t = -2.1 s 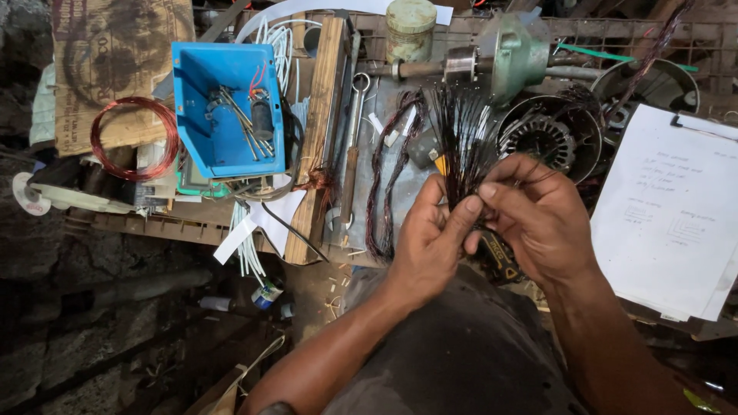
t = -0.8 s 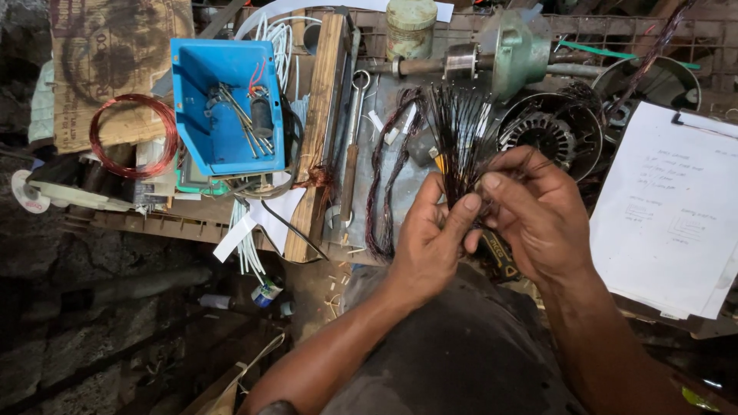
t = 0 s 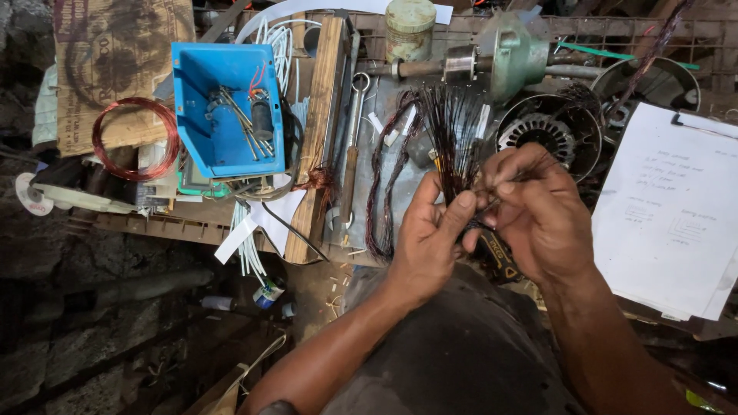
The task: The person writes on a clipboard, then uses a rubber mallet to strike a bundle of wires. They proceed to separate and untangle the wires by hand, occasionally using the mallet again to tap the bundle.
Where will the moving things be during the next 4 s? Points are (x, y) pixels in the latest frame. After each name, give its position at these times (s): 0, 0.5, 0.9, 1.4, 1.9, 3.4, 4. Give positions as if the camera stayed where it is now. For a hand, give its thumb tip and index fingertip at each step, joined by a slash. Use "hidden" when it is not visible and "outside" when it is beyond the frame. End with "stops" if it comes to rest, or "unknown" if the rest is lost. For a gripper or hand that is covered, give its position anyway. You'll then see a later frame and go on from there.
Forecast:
left hand: (467, 193)/(467, 190) (468, 195)/(470, 192) (469, 193)/(472, 194) (469, 193)/(472, 194) (470, 193)/(476, 189) (470, 198)/(464, 173) (474, 206)/(483, 191)
right hand: (502, 184)/(503, 180) (488, 184)/(489, 171) (484, 183)/(487, 176) (488, 177)/(491, 169) (494, 177)/(493, 171) (516, 190)/(520, 179) (510, 219)/(517, 200)

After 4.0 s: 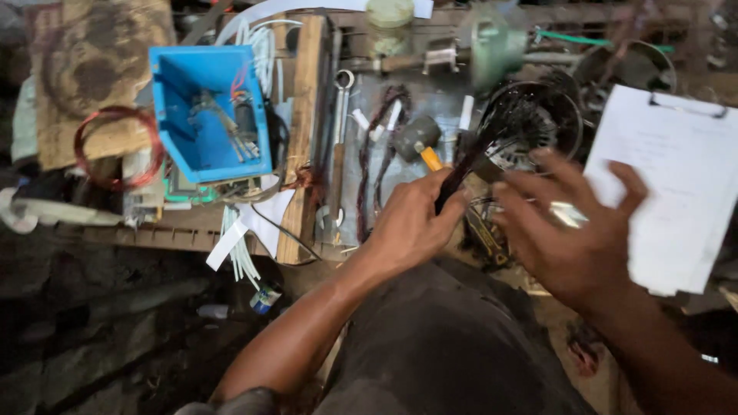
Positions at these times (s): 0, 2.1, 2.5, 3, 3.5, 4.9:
bundle of dark copper wires: (457, 175) (424, 188) (417, 186) (412, 184) (407, 185) (448, 177)
left hand: (462, 201)/(472, 186) (441, 219)/(437, 221) (436, 218)/(436, 220) (430, 215)/(433, 218) (430, 209)/(428, 213) (456, 200)/(468, 198)
right hand: (498, 213)/(505, 193) (487, 233)/(493, 248) (489, 229)/(489, 239) (494, 233)/(495, 240) (489, 225)/(495, 232) (495, 196)/(485, 177)

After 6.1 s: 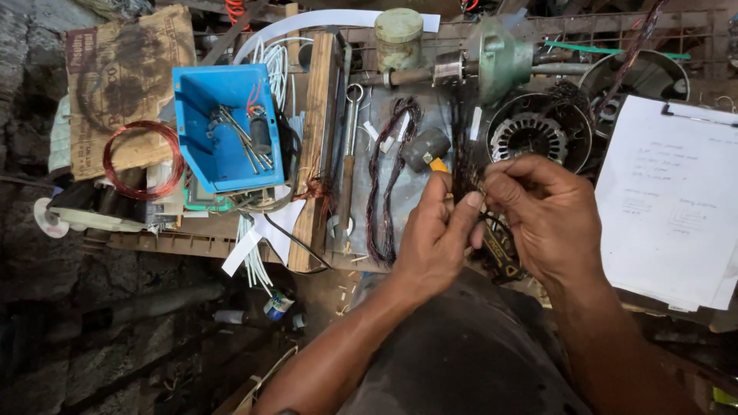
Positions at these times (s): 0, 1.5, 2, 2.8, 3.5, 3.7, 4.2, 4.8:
right hand: (487, 174)/(491, 167) (491, 189)/(490, 182) (498, 180)/(495, 171) (483, 181)/(482, 175) (495, 168)/(494, 159) (497, 166)/(495, 161) (512, 170)/(511, 169) (484, 188)/(484, 180)

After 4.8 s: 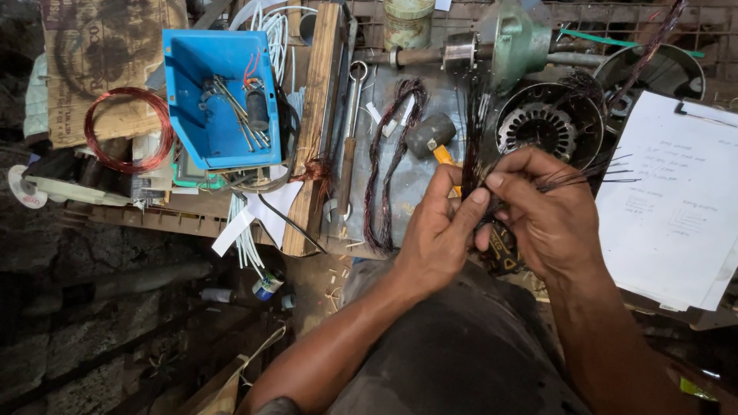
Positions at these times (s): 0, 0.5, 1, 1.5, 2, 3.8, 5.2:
bundle of dark copper wires: (470, 176) (469, 176) (468, 176) (465, 175) (472, 174) (462, 187) (428, 168)
left hand: (484, 198)/(482, 189) (482, 195)/(483, 187) (483, 194)/(480, 184) (478, 194)/(479, 190) (488, 193)/(486, 212) (473, 223)/(469, 217) (451, 210)/(442, 210)
right hand: (497, 183)/(498, 175) (499, 183)/(499, 176) (499, 177)/(503, 173) (512, 186)/(518, 181) (537, 185)/(544, 175) (496, 230)/(492, 238) (503, 233)/(505, 218)

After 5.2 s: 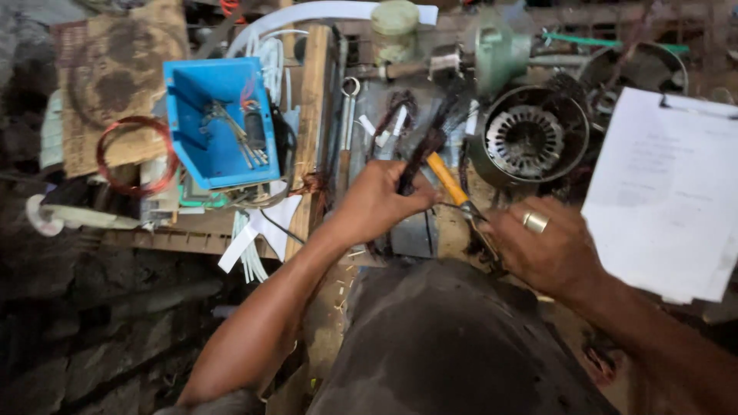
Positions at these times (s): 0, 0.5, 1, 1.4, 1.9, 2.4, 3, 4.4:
bundle of dark copper wires: (411, 173) (416, 182) (401, 181) (401, 179) (407, 180) (442, 183) (471, 178) (457, 179)
left hand: (433, 212)/(425, 212) (435, 211)/(427, 211) (431, 215)/(420, 217) (433, 212)/(423, 216) (437, 209)/(420, 213) (454, 210)/(462, 199) (481, 197)/(479, 193) (462, 189)/(467, 191)
right hand: (489, 231)/(490, 217) (488, 215)/(482, 234) (490, 227)/(497, 216) (494, 231)/(500, 224) (505, 222)/(510, 219) (500, 177)/(500, 186) (487, 178)/(494, 173) (482, 179)/(487, 174)

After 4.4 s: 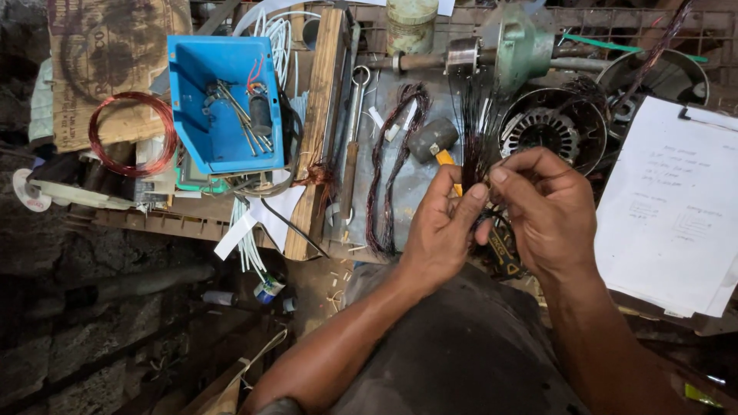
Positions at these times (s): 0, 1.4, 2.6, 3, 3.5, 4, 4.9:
left hand: (479, 186)/(483, 188) (477, 186)/(483, 188) (483, 191)/(486, 195) (486, 186)/(489, 190) (479, 176)/(484, 181) (482, 173)/(489, 179) (474, 170)/(481, 179)
right hand: (497, 176)/(504, 172) (499, 178)/(507, 175) (501, 168)/(507, 163) (508, 167)/(513, 163) (515, 164)/(522, 162) (509, 166)/(511, 154) (506, 177)/(507, 170)

